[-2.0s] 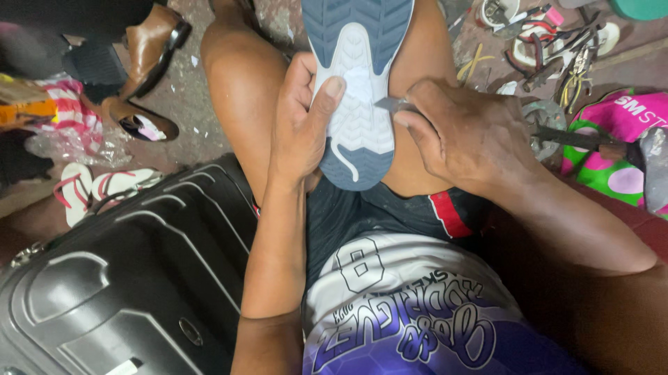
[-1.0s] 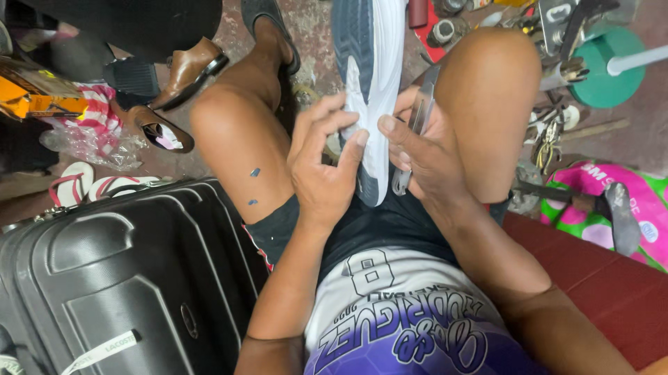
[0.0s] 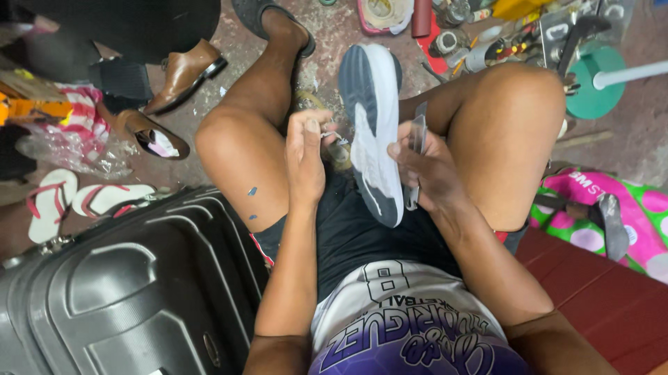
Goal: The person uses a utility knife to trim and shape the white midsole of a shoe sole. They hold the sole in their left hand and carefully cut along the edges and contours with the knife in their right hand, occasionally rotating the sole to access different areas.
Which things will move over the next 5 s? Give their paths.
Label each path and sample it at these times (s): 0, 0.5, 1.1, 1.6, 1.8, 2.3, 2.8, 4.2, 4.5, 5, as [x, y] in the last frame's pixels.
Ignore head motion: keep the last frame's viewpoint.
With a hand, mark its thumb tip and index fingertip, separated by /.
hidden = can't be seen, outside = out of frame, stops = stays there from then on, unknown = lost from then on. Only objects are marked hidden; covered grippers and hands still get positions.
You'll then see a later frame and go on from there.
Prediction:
white and blue-gray shoe sole: [374, 132] [341, 144] [380, 148] [444, 115] [459, 90] [443, 69] [442, 61] [468, 66] stops
metal utility knife: [415, 151] [423, 171] [538, 134] [599, 73] [586, 99] [466, 132] [448, 133] [419, 140] stops
left hand: [312, 126]/[324, 122] [273, 97]/[297, 75] [194, 163]/[237, 135] [367, 166]/[349, 128] [378, 153]/[359, 112] [372, 133]/[351, 97] [360, 120]/[346, 90] [394, 138]/[365, 92] [397, 139]/[373, 95] [401, 135]/[373, 92]
right hand: [393, 149]/[395, 148] [394, 185]/[387, 174] [476, 146]/[488, 124] [531, 77]/[562, 53] [623, 82]/[559, 81] [476, 119]/[455, 132] [442, 127]/[430, 125] [417, 124]/[408, 149] [414, 130]/[402, 150] [419, 129]/[401, 147]

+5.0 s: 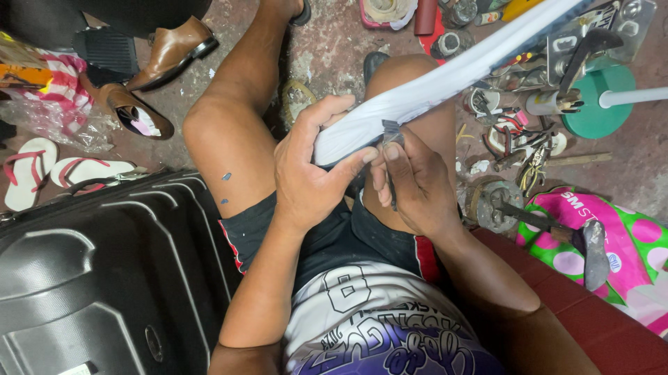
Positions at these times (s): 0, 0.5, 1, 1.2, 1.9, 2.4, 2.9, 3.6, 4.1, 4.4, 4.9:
white and blue-gray shoe sole: [449, 79] [450, 77] [453, 74] [457, 68] [416, 67] [417, 76] [415, 74] [412, 77] [421, 78] [425, 77] [430, 81]
metal utility knife: [392, 159] [391, 156] [387, 158] [387, 160] [398, 165] [408, 179] [407, 178] [404, 182] [407, 182] [410, 180] [414, 170]
left hand: [371, 149]/[340, 100] [371, 146]/[342, 92] [366, 139]/[336, 85] [370, 137]/[343, 92] [358, 121]/[363, 113] [370, 136]/[367, 127] [368, 137]/[366, 128] [372, 141]/[367, 129] [379, 141]/[372, 130] stops
right hand: [391, 144]/[373, 160] [393, 141]/[376, 159] [391, 139]/[373, 165] [392, 140]/[372, 161] [396, 147]/[390, 167] [399, 158]/[395, 174] [399, 155]/[392, 168] [400, 161]/[394, 180] [400, 163]/[402, 178] [403, 159]/[405, 175] [406, 167]/[408, 165]

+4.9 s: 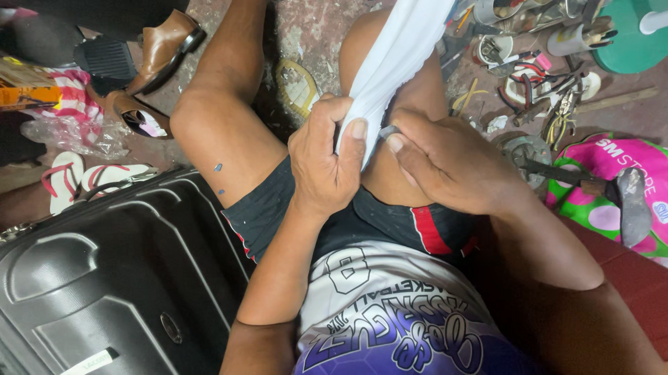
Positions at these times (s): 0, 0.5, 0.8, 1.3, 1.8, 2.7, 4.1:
white and blue-gray shoe sole: [401, 47] [402, 46] [405, 49] [404, 45] [387, 41] [396, 48] [396, 51]
metal utility knife: [403, 146] [406, 138] [407, 136] [410, 137] [413, 160] [398, 136] [412, 164]
right hand: [392, 145]/[397, 142] [393, 142]/[404, 124] [385, 143]/[390, 126] [380, 138]/[399, 135] [380, 151]/[414, 150] [384, 130]/[382, 132] [387, 161]/[416, 163]

